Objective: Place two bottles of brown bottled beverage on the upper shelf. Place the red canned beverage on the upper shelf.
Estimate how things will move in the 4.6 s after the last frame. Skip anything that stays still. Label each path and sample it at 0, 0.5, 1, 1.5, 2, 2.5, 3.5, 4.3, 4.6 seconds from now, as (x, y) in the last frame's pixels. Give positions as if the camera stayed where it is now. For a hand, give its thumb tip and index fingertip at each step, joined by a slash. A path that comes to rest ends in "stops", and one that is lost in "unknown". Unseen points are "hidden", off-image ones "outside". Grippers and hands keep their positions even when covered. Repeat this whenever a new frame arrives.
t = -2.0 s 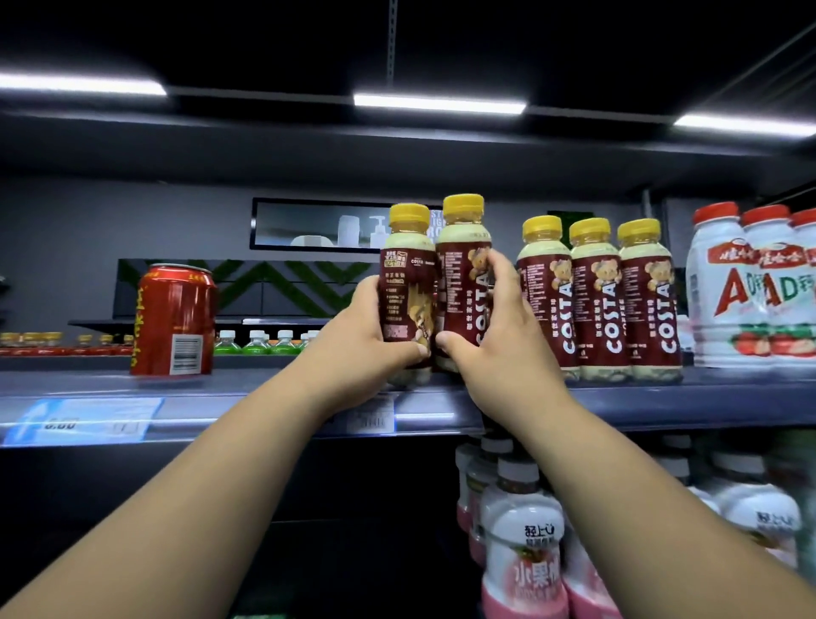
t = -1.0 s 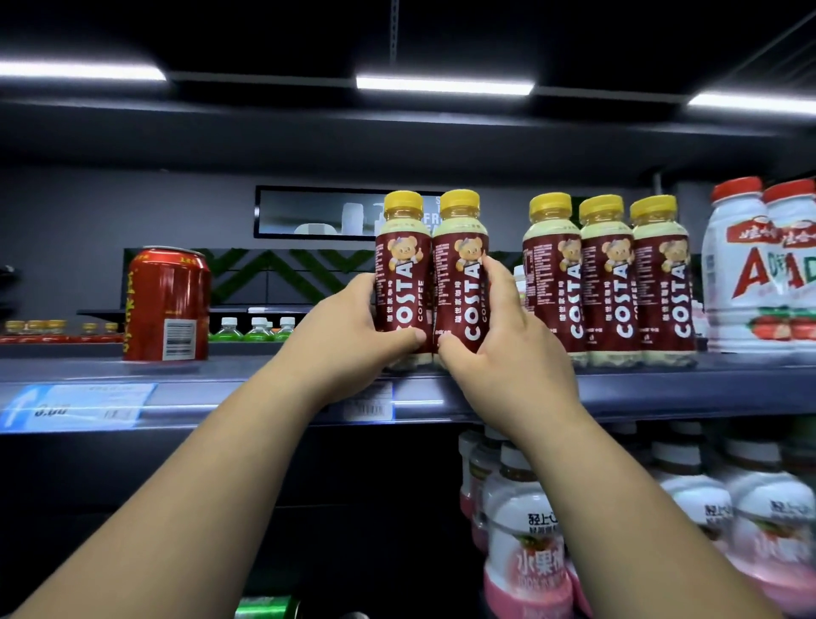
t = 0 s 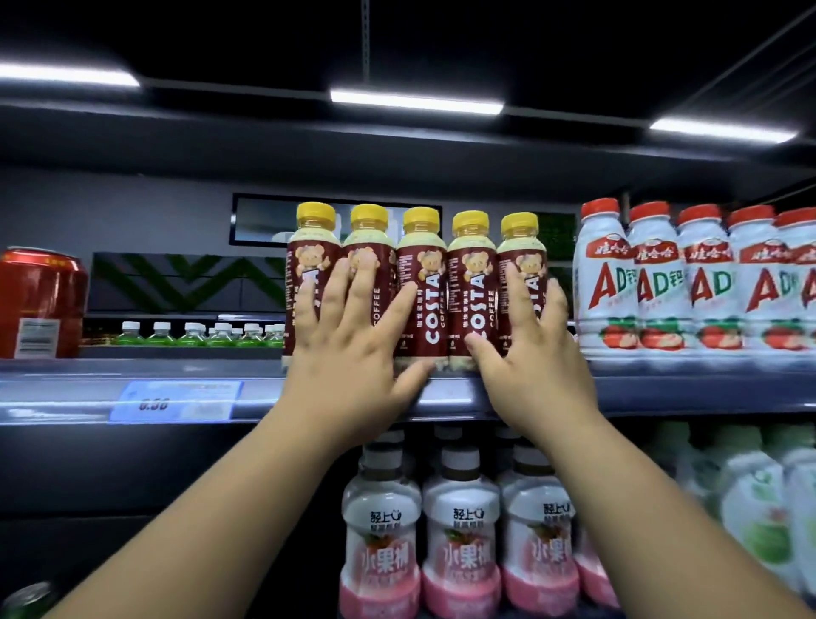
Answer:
left hand: (433, 357)/(406, 281) (423, 363)/(402, 294) (399, 424)/(375, 354) outside/(40, 617) outside outside outside outside outside
right hand: (474, 330)/(518, 261) (514, 330)/(543, 257) (424, 420)/(440, 341) outside/(93, 618) outside outside outside outside outside

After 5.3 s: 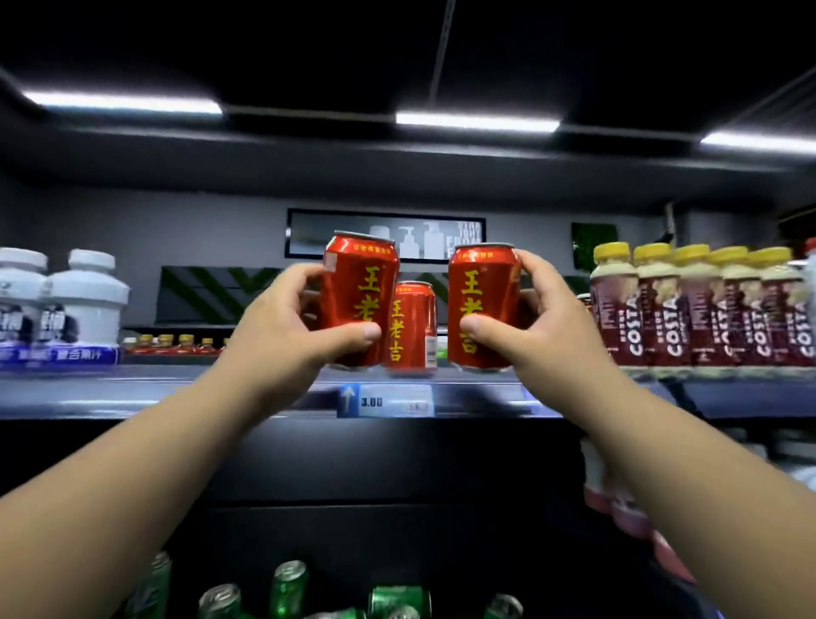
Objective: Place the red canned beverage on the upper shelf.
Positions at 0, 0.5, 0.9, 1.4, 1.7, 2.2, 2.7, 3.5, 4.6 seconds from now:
red Wanglaoji can: (357, 300) (351, 315) (362, 327) (363, 327) (367, 327) stops
red Wanglaoji can: (483, 306) (474, 318) (463, 328) (469, 328) stops
left hand: (390, 333)/(350, 277) (373, 325)/(341, 302) (387, 340)/(352, 321) (388, 345)/(357, 313) (404, 342)/(358, 312) (410, 340)/(369, 310) (402, 347)/(358, 313) (395, 343)/(366, 309) (399, 350)/(355, 291)
right hand: (462, 322)/(501, 249) (457, 319)/(491, 276) (444, 333)/(476, 290) (456, 329)/(487, 274) (439, 327)/(484, 273) (437, 332)/(484, 273) (434, 334)/(486, 273) (460, 329)/(491, 275) (457, 334)/(495, 275)

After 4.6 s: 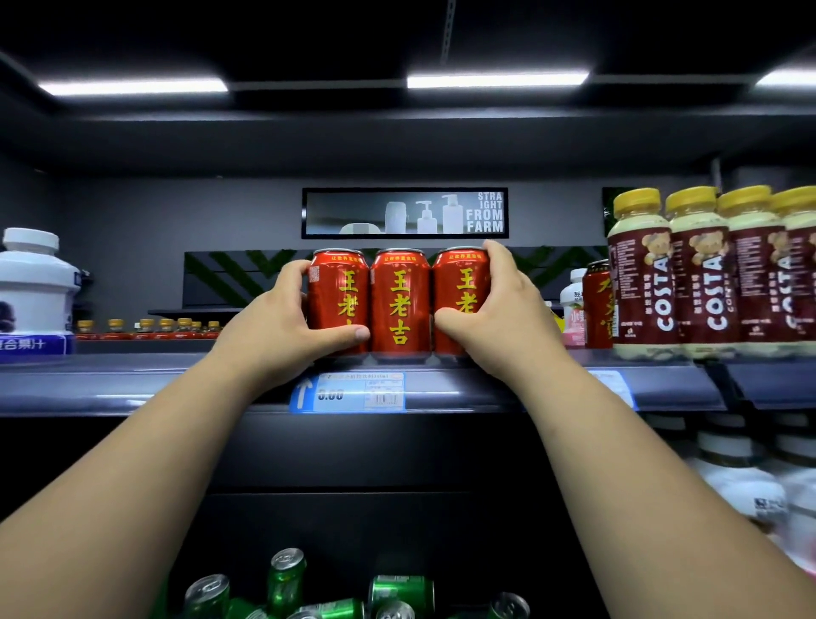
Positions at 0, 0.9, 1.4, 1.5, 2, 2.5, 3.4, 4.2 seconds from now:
red Wanglaoji can: hidden hidden hidden outside outside outside (124, 538) (254, 281)
red Wanglaoji can: hidden outside outside outside outside outside (272, 516) (531, 282)
left hand: (368, 330)/(322, 263) (319, 585)/(304, 463) outside outside outside outside (124, 591)/(150, 439) (279, 293)/(224, 231)
right hand: (439, 310)/(488, 237) (382, 599)/(384, 502) outside outside outside outside (243, 513)/(321, 423) (523, 256)/(552, 209)

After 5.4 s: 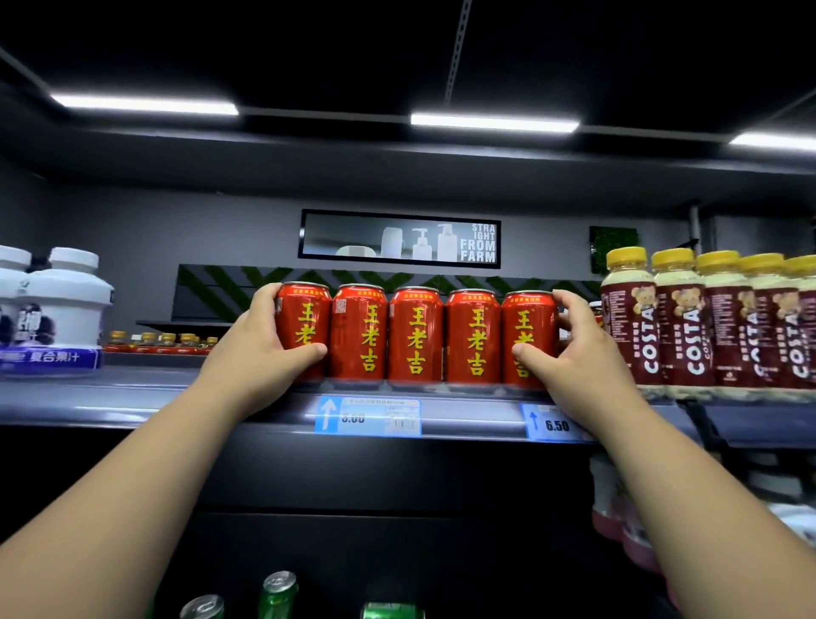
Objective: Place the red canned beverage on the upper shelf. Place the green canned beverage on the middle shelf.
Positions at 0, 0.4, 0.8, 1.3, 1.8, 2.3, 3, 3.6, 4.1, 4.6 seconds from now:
left hand: (325, 345)/(284, 283) (322, 343)/(282, 286) (326, 339)/(279, 283) (323, 339)/(278, 285) (321, 352)/(268, 295) outside/(319, 579) outside outside outside outside
right hand: (516, 343)/(552, 290) (516, 342)/(556, 288) (509, 342)/(555, 286) (513, 346)/(555, 296) (508, 360)/(549, 297) outside/(396, 574) outside outside outside outside

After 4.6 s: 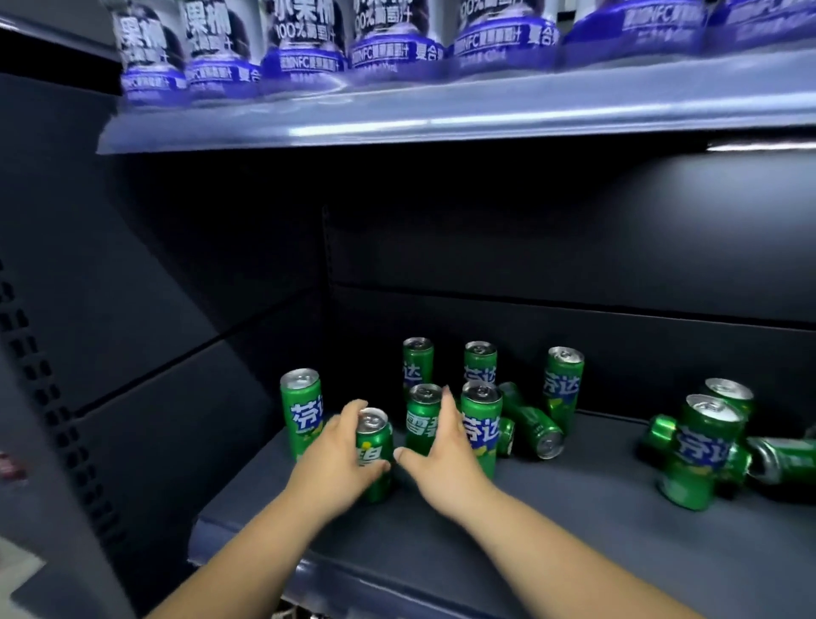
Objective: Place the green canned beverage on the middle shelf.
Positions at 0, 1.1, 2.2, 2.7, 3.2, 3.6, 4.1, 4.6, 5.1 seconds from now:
short green Sprite can: (372, 453) (563, 501) (755, 563) stops
short green Sprite can: (425, 419) (640, 528) outside stops
tall green Fanta can: (303, 413) (303, 413) (303, 413) (302, 418) (308, 431) (312, 485) (323, 485) (317, 488) (317, 488)
tall green Fanta can: (479, 428) (479, 428) (479, 428) (473, 430) (375, 471) (366, 498) stops
left hand: (391, 463)/(368, 402) (597, 532)/(575, 446) (464, 491)/(436, 435) (308, 433)/(281, 380) (306, 428)/(299, 393) (293, 486)/(315, 426) (298, 477)/(326, 429) (345, 392)/(365, 372) (413, 366)/(426, 327)
right hand: (394, 451)/(445, 384) (605, 527)/(659, 484) (536, 484)/(543, 421) (462, 424)/(478, 379) (355, 473)/(380, 402) (347, 505)/(356, 434) (347, 505)/(350, 437) (400, 427)/(418, 382) (466, 372)/(479, 329)

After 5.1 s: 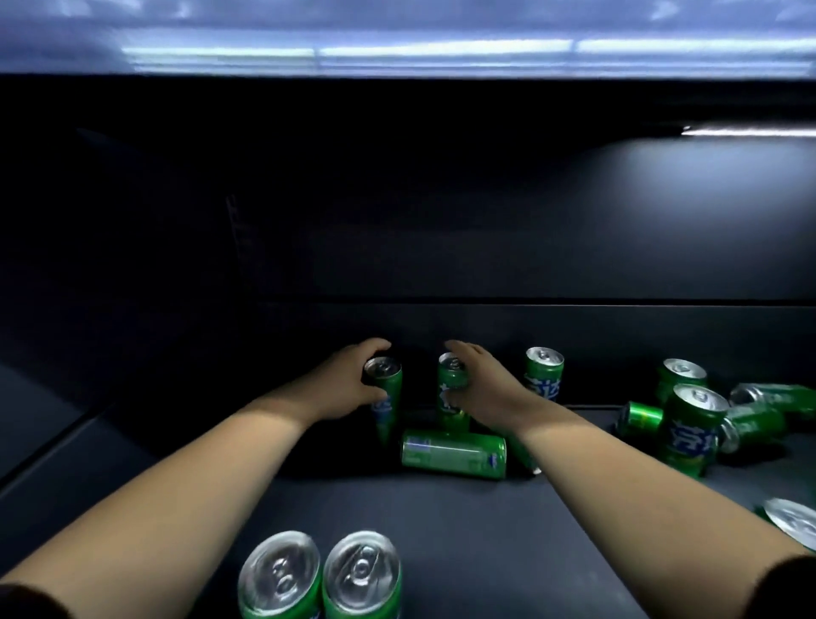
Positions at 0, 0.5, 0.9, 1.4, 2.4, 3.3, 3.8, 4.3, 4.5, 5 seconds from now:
tall green Fanta can: (383, 398) (364, 405) (318, 496) (313, 509) (307, 535) (311, 526) hidden hidden hidden hidden
tall green Fanta can: (453, 391) (429, 382) (376, 493) (372, 508) (369, 527) (380, 537) (380, 537) hidden hidden hidden
tall green Fanta can: (542, 379) (542, 379) (542, 379) (542, 379) (542, 379) (542, 379) (542, 379) (541, 394) (527, 393) (541, 386)
tall green Fanta can: (691, 431) (691, 431) (691, 431) (691, 431) (691, 431) (691, 431) (691, 431) (685, 440) (685, 439) (670, 419)
left hand: (382, 397)/(388, 345) (369, 392)/(372, 342) (332, 493)/(335, 425) (307, 457)/(321, 458) (312, 489)/(336, 477) (365, 478)/(373, 431) (548, 414)/(536, 359) (570, 405)/(562, 355) (551, 394)/(537, 343) (573, 377)/(566, 331)
right hand: (444, 393)/(449, 339) (421, 379)/(427, 315) (363, 517)/(363, 423) (378, 508)/(364, 447) (374, 506)/(356, 470) (413, 497)/(399, 449) (569, 407)/(554, 348) (702, 429)/(663, 376) (706, 435)/(658, 379) (686, 407)/(657, 347)

